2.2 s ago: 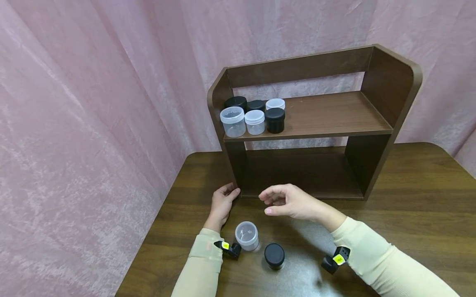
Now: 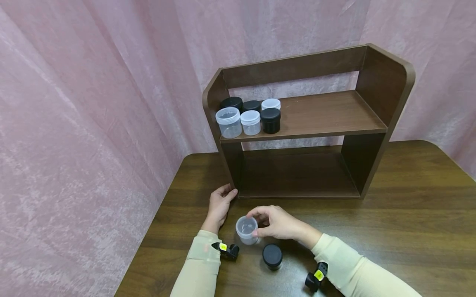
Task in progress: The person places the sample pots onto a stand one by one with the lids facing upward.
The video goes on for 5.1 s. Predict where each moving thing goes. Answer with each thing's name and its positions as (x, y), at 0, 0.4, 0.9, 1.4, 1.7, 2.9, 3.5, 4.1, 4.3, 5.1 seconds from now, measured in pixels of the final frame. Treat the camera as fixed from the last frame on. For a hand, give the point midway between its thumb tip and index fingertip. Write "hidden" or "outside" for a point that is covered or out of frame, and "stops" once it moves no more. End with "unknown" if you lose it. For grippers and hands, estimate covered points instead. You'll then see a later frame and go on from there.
large clear plastic sample pot: (248, 230) (248, 229) (246, 229) (248, 230) (256, 224) (282, 207) (292, 192) (303, 156) (307, 141) (297, 105)
right hand: (246, 225) (247, 224) (245, 224) (246, 223) (253, 218) (277, 200) (286, 184) (300, 149) (304, 133) (297, 98)

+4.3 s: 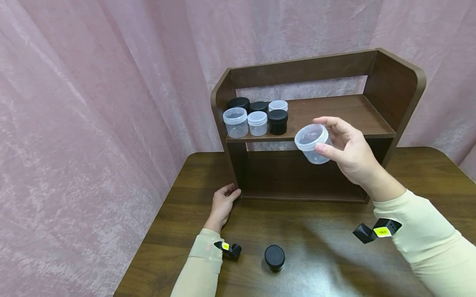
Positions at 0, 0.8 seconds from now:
large clear plastic sample pot: (314, 144) (305, 107)
right hand: (311, 136) (306, 101)

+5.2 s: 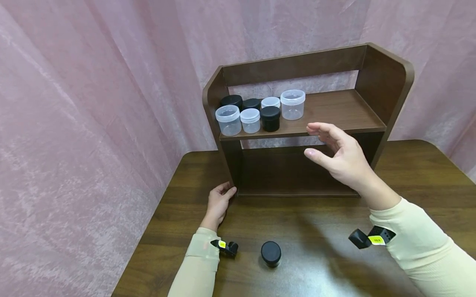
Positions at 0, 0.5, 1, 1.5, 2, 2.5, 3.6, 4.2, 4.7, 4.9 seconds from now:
black sample pot: (271, 253) (271, 253) (271, 253) (271, 253) (271, 253) (270, 252) (271, 252) (273, 244) (275, 233) (277, 229)
right hand: (305, 141) (288, 197) (273, 231) (267, 247) (266, 252) (266, 252) (268, 251) (269, 241) (273, 231) (274, 226)

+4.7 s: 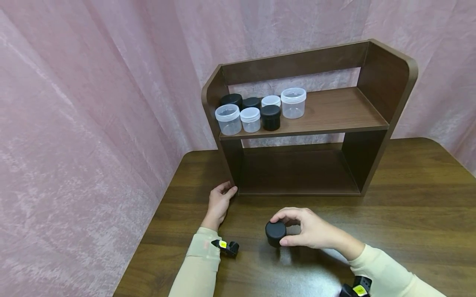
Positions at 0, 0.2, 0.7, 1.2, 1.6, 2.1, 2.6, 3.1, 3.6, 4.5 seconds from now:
black sample pot: (276, 233) (278, 229) (281, 216) (287, 197) (291, 175) (295, 138) (296, 119) (293, 119) stops
right hand: (273, 231) (275, 226) (279, 214) (285, 194) (288, 173) (291, 134) (292, 116) (289, 116) stops

